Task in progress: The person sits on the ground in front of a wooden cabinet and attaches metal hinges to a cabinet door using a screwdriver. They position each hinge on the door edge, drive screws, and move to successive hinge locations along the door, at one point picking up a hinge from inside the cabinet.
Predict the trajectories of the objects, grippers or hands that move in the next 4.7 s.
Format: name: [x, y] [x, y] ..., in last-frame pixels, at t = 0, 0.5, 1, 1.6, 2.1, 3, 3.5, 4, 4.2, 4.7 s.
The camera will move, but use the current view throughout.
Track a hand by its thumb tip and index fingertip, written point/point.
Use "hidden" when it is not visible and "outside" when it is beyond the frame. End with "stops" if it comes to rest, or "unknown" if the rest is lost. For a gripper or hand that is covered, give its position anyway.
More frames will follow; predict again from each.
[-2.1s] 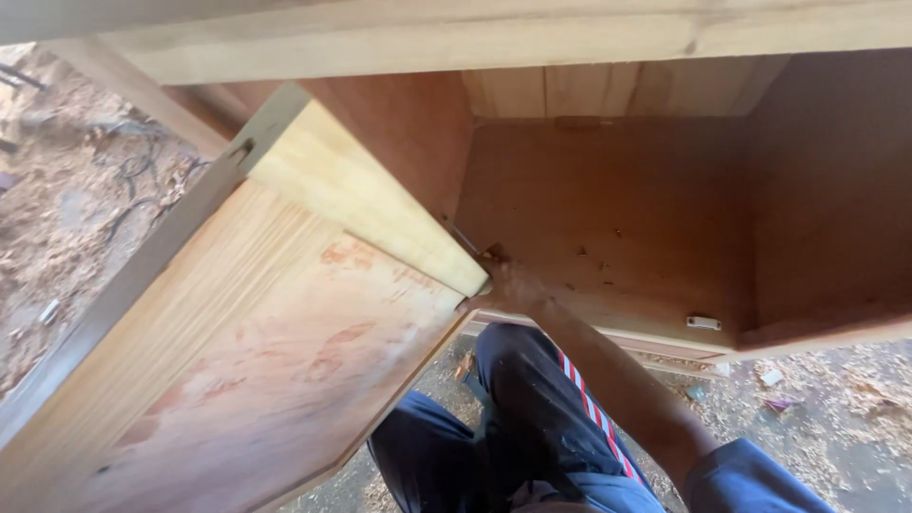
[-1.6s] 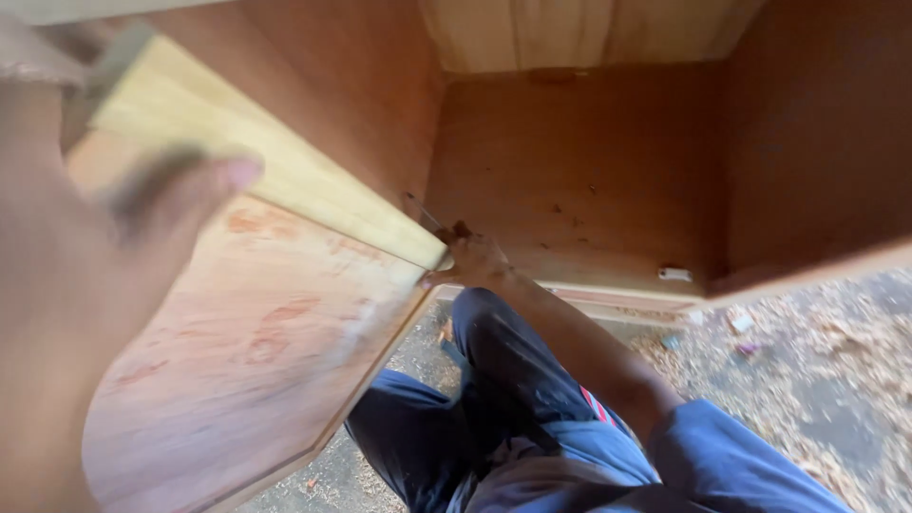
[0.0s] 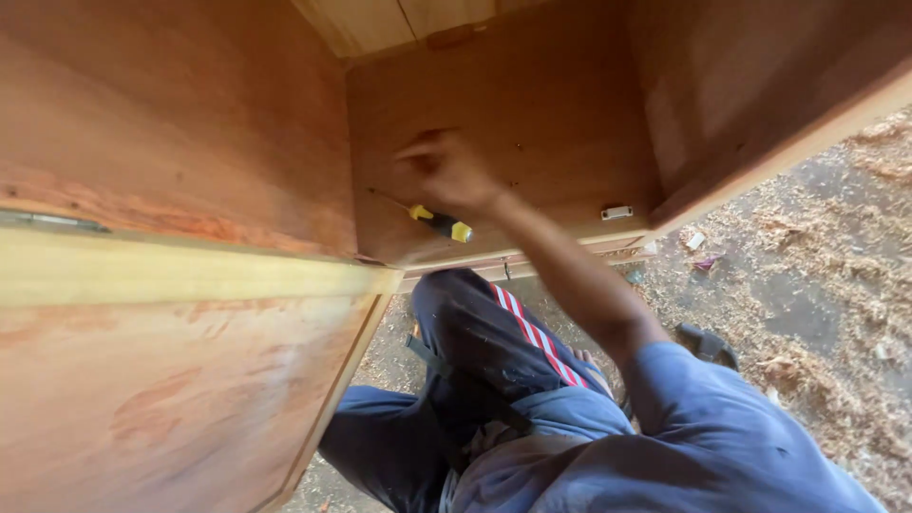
wooden cabinet door: hidden hidden [92, 394] [83, 424] [66, 446] [64, 438] [64, 450] [72, 451] [84, 445] [81, 436]
metal butt hinge: [50, 221] [50, 221] [50, 221] [28, 251] outside outside outside outside outside outside
right hand: [412, 174]/[399, 162] [508, 145]/[497, 136] [345, 124]/[343, 126] outside outside outside outside outside outside outside

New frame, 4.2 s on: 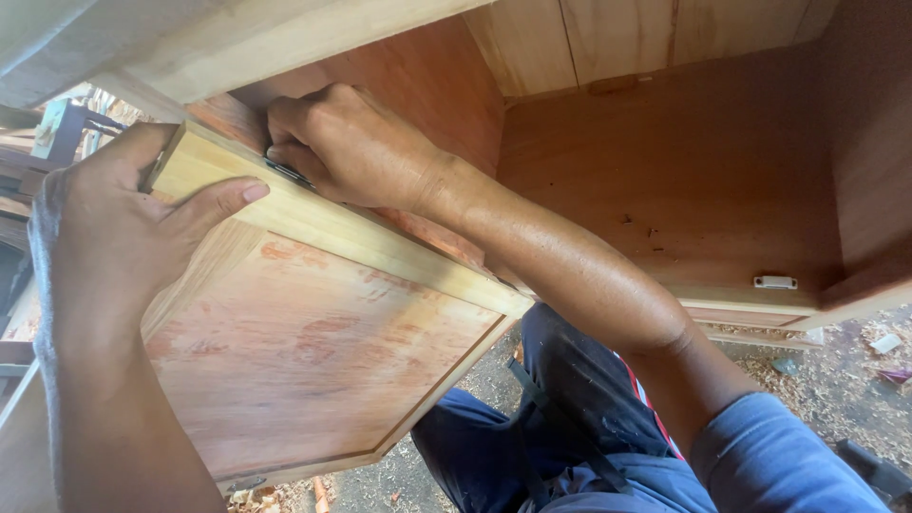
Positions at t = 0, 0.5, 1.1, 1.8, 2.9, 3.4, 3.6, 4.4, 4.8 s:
wooden cabinet door: [306, 325] [305, 319] [303, 319] [306, 320] [294, 319] [269, 337] [271, 340] [273, 337] [270, 344]
yellow and black screwdriver: hidden hidden hidden hidden [539, 203] [435, 127] [427, 125] [415, 132] [420, 142]
left hand: [264, 189]/[195, 153] [265, 186]/[190, 157] [263, 185]/[196, 150] [260, 173]/[229, 140] [265, 171]/[222, 129] [261, 179]/[199, 137] stops
right hand: [277, 157]/[288, 145] [271, 143]/[295, 143] [290, 163]/[280, 135] [283, 155]/[293, 143] [568, 229]/[559, 189] [502, 160]/[471, 126] [495, 157]/[460, 124] [480, 153]/[447, 167] [520, 148]/[493, 94]

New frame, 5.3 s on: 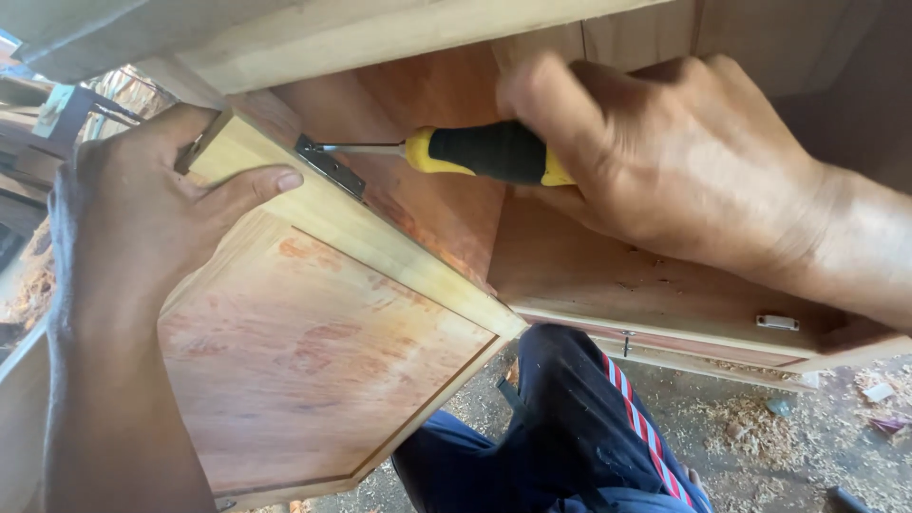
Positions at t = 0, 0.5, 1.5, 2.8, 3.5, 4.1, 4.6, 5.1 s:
yellow and black screwdriver: [456, 150] [460, 138] [455, 145] [512, 155] [462, 118] [463, 124] [465, 152] [471, 128]
small dark screw: [312, 148] [313, 146] [317, 147] [331, 139] stops
left hand: [300, 177]/[243, 125] [300, 181]/[245, 135] [306, 180]/[249, 135] [314, 176]/[257, 127] [313, 176]/[261, 138] [311, 175]/[256, 139] stops
right hand: [525, 163]/[542, 97] [512, 180]/[550, 106] [499, 183]/[470, 84] [550, 147]/[528, 134] [539, 153]/[537, 95] [558, 160]/[551, 108] [569, 157]/[538, 118] [514, 163]/[532, 75]

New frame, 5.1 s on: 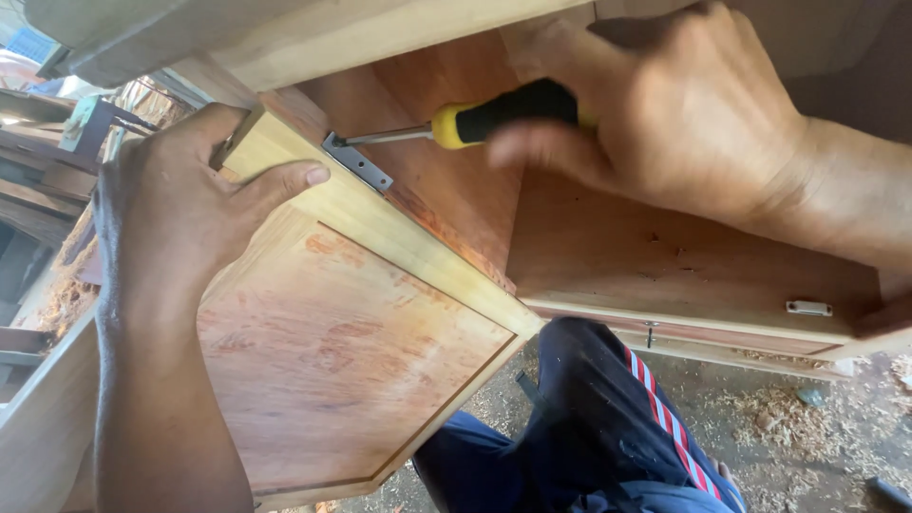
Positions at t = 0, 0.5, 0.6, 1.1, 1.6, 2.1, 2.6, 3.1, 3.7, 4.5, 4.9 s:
wooden cabinet door: [328, 328] [320, 323] [331, 314] [331, 318] [330, 330] [328, 332] [319, 330] [310, 332] [309, 337] stops
yellow and black screwdriver: [477, 123] [461, 154] [472, 134] [457, 122] [462, 143] [473, 145] [465, 159] [474, 132] [460, 162] [468, 156] [464, 163]
left hand: [330, 178]/[273, 139] [319, 172]/[252, 129] [322, 167]/[259, 123] [336, 172]/[261, 117] [331, 179]/[263, 126] [334, 173]/[270, 121] [333, 174]/[275, 130] [326, 184]/[269, 145] [324, 187]/[260, 136] stops
right hand: [521, 155]/[535, 67] [567, 174]/[503, 158] [527, 192]/[514, 122] [535, 115]/[493, 69] [518, 193]/[478, 109] [511, 190]/[512, 95] [570, 166]/[492, 128] [521, 172]/[509, 127] [538, 191]/[492, 134] [531, 178]/[491, 133] [528, 192]/[477, 153]

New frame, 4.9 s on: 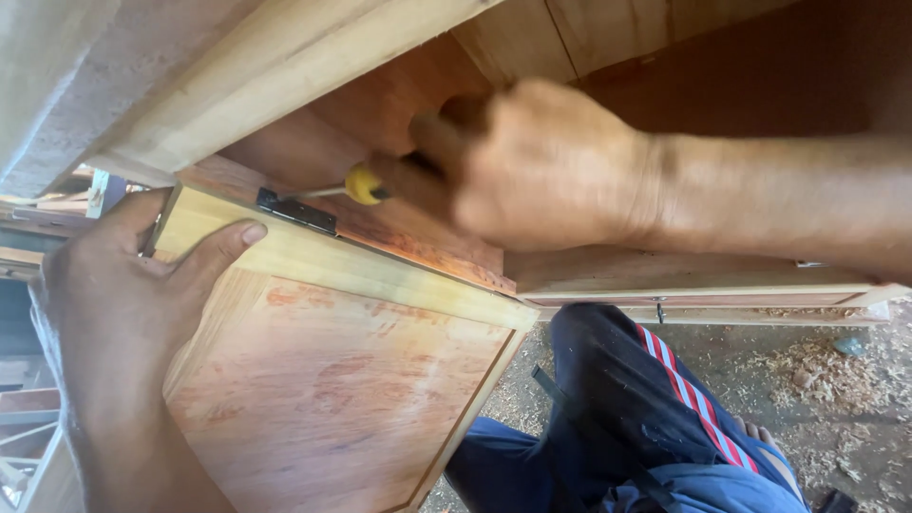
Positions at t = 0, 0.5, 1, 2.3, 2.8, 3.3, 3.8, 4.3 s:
yellow and black screwdriver: [370, 184] [387, 165] [381, 169] [372, 182] [625, 177] [627, 242] [611, 252] [590, 312]
left hand: [261, 235]/[190, 201] [262, 235]/[191, 199] [262, 234]/[186, 201] [246, 235]/[173, 211] unknown
right hand: [443, 197]/[380, 172] [422, 199]/[396, 160] [405, 201]/[377, 123] [432, 189]/[388, 155] [649, 200]/[647, 156] [642, 255]/[648, 232] [628, 266]/[632, 234] [579, 340]/[581, 318]

